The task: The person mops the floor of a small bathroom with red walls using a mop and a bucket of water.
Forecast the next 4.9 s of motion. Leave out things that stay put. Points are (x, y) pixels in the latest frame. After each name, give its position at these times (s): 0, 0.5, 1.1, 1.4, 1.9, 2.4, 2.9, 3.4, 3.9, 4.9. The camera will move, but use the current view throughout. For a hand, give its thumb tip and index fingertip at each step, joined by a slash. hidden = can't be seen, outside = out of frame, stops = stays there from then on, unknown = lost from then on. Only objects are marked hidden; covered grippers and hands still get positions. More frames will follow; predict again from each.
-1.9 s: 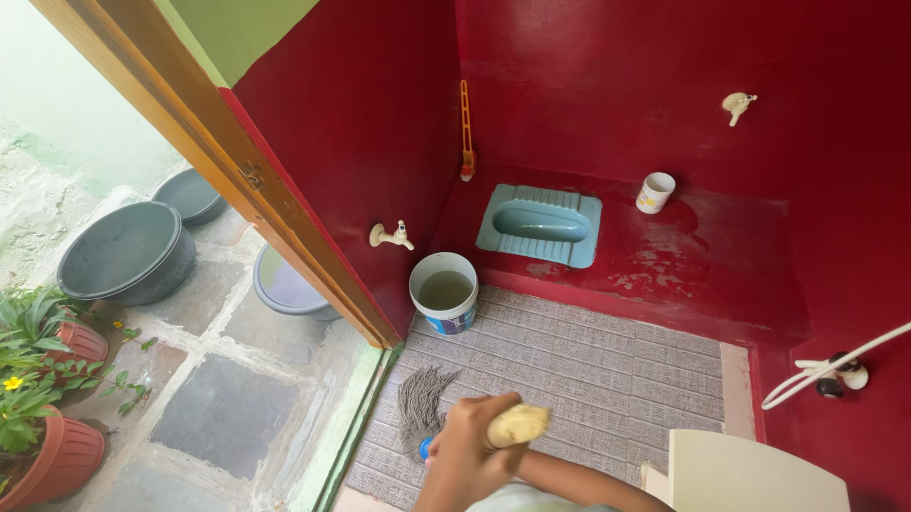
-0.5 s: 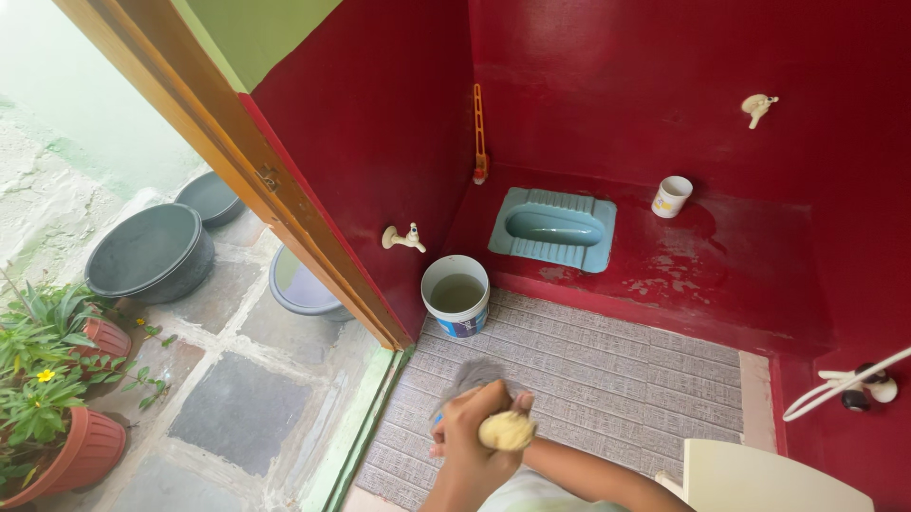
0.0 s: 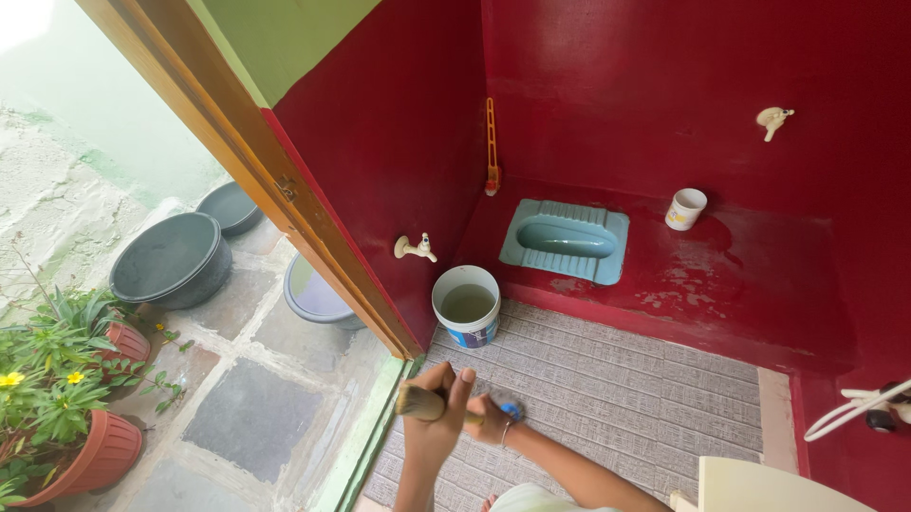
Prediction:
string mop with wooden handle: (470, 415) (551, 410) (475, 429) (457, 446) (522, 398) (544, 414) (472, 439) (482, 420) (558, 415) (472, 443)
left hand: (472, 371)/(454, 405) (483, 361)/(470, 382) (550, 431)/(519, 444) (541, 426)/(528, 429) (460, 366)/(451, 393) (500, 383)/(486, 411) (546, 429)/(513, 451) (487, 389)/(461, 420) (520, 391)/(499, 411) (559, 432)/(537, 450)
right hand: (460, 420)/(463, 410) (535, 401)/(538, 405) (454, 460)/(463, 457) (445, 456)/(454, 452) (509, 394)/(516, 402) (527, 408)/(534, 416) (448, 470)/(460, 462) (466, 427)/(466, 417) (545, 404)/(552, 411) (465, 462)/(464, 456)

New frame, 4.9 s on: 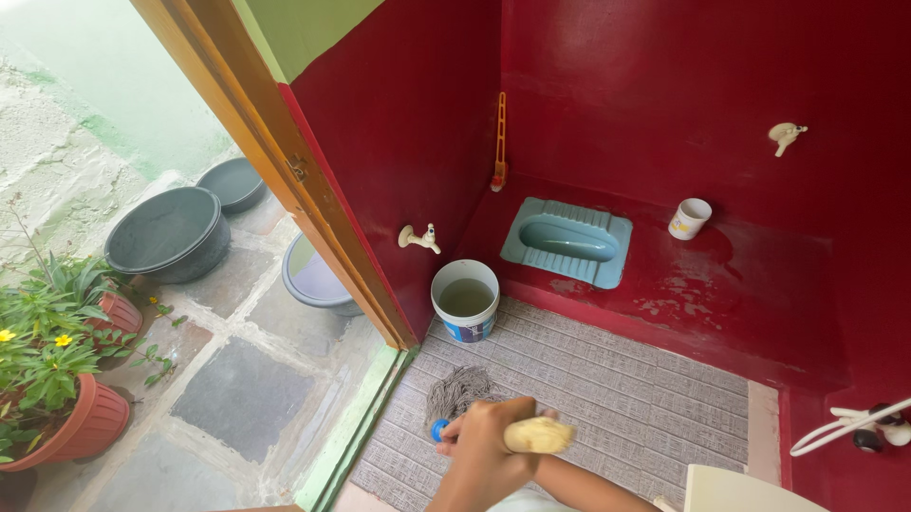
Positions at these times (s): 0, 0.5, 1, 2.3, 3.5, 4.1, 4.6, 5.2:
string mop with wooden handle: (461, 428) (526, 399) (562, 415) (532, 388) (459, 396) (564, 408) (525, 399) (456, 402)
left hand: (552, 420)/(529, 437) (496, 369)/(480, 396) (537, 384)/(524, 409) (484, 351)/(475, 378) (520, 396)/(503, 401) (523, 375)/(512, 397) (523, 400)/(506, 415) (518, 404)/(506, 408)
right hand: (452, 446)/(451, 441) (510, 394)/(515, 402) (547, 405)/(557, 412) (524, 388)/(525, 391) (441, 426)/(444, 418) (551, 400)/(556, 408) (488, 397)/(491, 398) (446, 425)/(446, 419)

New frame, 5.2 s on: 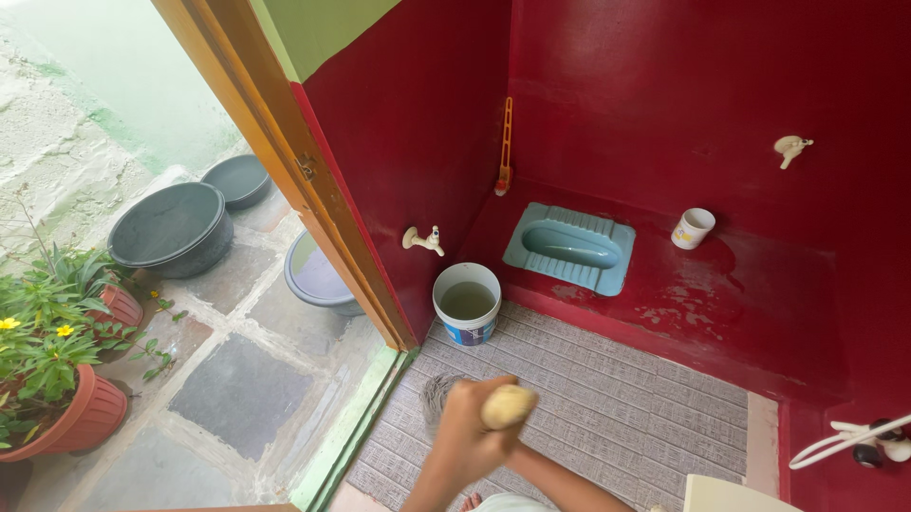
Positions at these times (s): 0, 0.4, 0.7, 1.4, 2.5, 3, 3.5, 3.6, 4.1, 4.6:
string mop with wooden handle: (458, 410) (538, 402) (565, 413) (470, 431) (566, 408) (509, 401) (454, 438) (443, 423) (543, 401) (556, 410)
left hand: (525, 414)/(512, 418) (520, 376)/(496, 394) (526, 377)/(506, 394) (570, 422)/(546, 421) (545, 386)/(535, 400) (570, 418)/(546, 428) (549, 426)/(545, 415) (516, 410)/(507, 408) (508, 356)/(504, 380) (549, 386)/(531, 407)
right hand: (446, 432)/(446, 425) (525, 396)/(526, 400) (553, 407)/(560, 412) (445, 448)/(453, 433) (549, 396)/(552, 389) (487, 418)/(486, 416) (432, 455)/(438, 441) (436, 447)/(440, 434) (531, 394)/(538, 397) (516, 402)/(525, 403)

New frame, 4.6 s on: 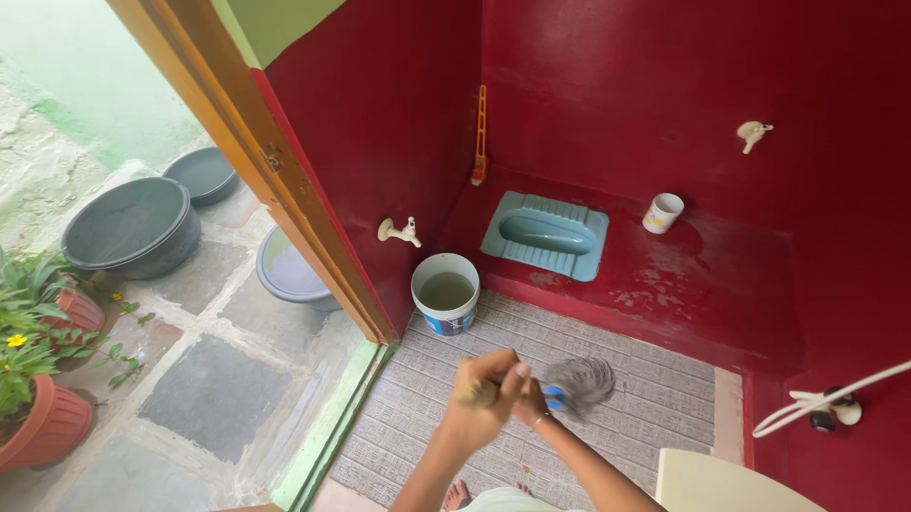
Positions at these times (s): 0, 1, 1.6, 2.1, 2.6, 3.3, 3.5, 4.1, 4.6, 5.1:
string mop with wooden handle: (535, 394) (497, 377) (545, 403) (450, 430) (435, 401) (536, 399) (523, 393) (439, 442) (481, 395) (518, 402)
left hand: (526, 369)/(509, 391) (511, 351)/(487, 376) (517, 359)/(502, 386) (546, 434)/(512, 453) (492, 401)/(470, 415) (491, 370)/(471, 388) (501, 395)/(479, 411) (521, 463)/(510, 450) (486, 413)/(478, 419) (465, 359)/(446, 381)
right hand: (497, 388)/(506, 389) (476, 373)/(481, 370) (533, 388)/(539, 395) (434, 447)/(438, 436) (434, 420)/(438, 416) (523, 399)/(533, 402) (505, 395)/(521, 397) (419, 464)/(425, 447) (463, 402)/(471, 401) (504, 393)/(511, 398)

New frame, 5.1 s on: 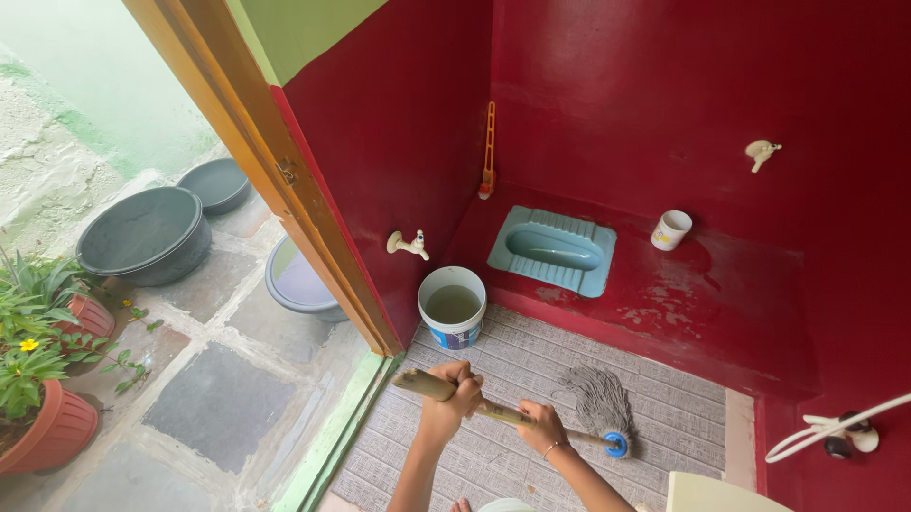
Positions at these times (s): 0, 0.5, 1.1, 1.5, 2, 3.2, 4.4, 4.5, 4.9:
string mop with wooden handle: (530, 421) (505, 412) (442, 437) (500, 403) (551, 419) (482, 413) (480, 429) (477, 432) (460, 408)
left hand: (478, 376)/(458, 397) (509, 439)/(503, 445) (519, 437)/(506, 437) (472, 388)/(448, 407) (521, 403)/(496, 413) (495, 395)/(462, 416) (580, 421)/(561, 428) (579, 429)/(569, 424) (487, 376)/(464, 399)
right hand: (515, 411)/(521, 415) (458, 425)/(465, 419) (426, 460)/(428, 457) (484, 399)/(490, 403) (538, 404)/(546, 416) (460, 423)/(461, 404) (464, 440)/(470, 430) (452, 443)/(456, 430) (441, 396)/(433, 400)

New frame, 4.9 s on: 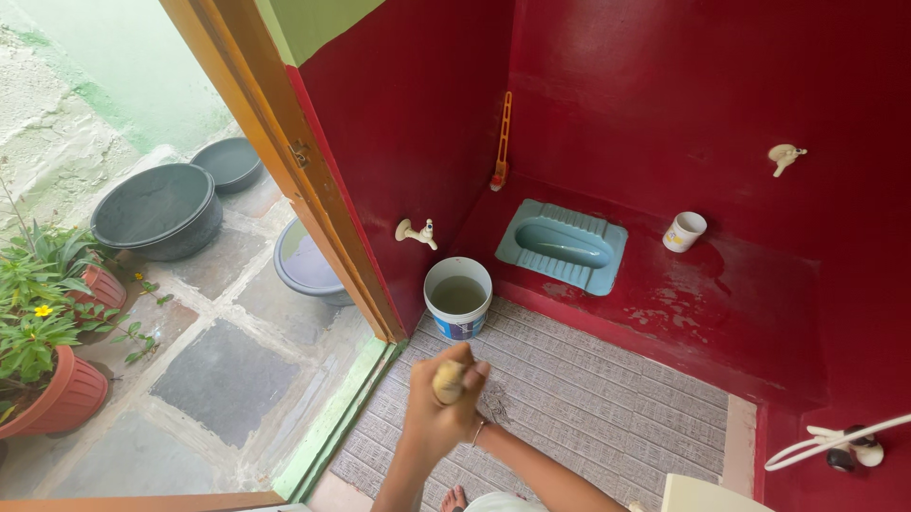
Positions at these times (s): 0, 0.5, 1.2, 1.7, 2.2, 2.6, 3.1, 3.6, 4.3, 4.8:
string mop with wooden handle: (458, 398) (534, 391) (520, 410) (444, 426) (503, 405) (559, 422) (494, 421) (452, 423) (554, 416) (502, 421)
left hand: (487, 367)/(463, 389) (522, 358)/(502, 375) (509, 399)/(483, 412) (553, 418)/(538, 412) (496, 375)/(479, 395) (537, 408)/(522, 424) (590, 454)/(561, 461) (521, 446)/(489, 455) (533, 390)/(510, 408) (533, 449)/(513, 458)
right hand: (440, 385)/(432, 389) (522, 383)/(529, 388) (477, 406)/(480, 407) (423, 438)/(430, 428) (487, 399)/(493, 399) (544, 409)/(552, 413) (492, 414)/(489, 412) (425, 447)/(428, 439) (538, 411)/(546, 416) (461, 446)/(468, 440)

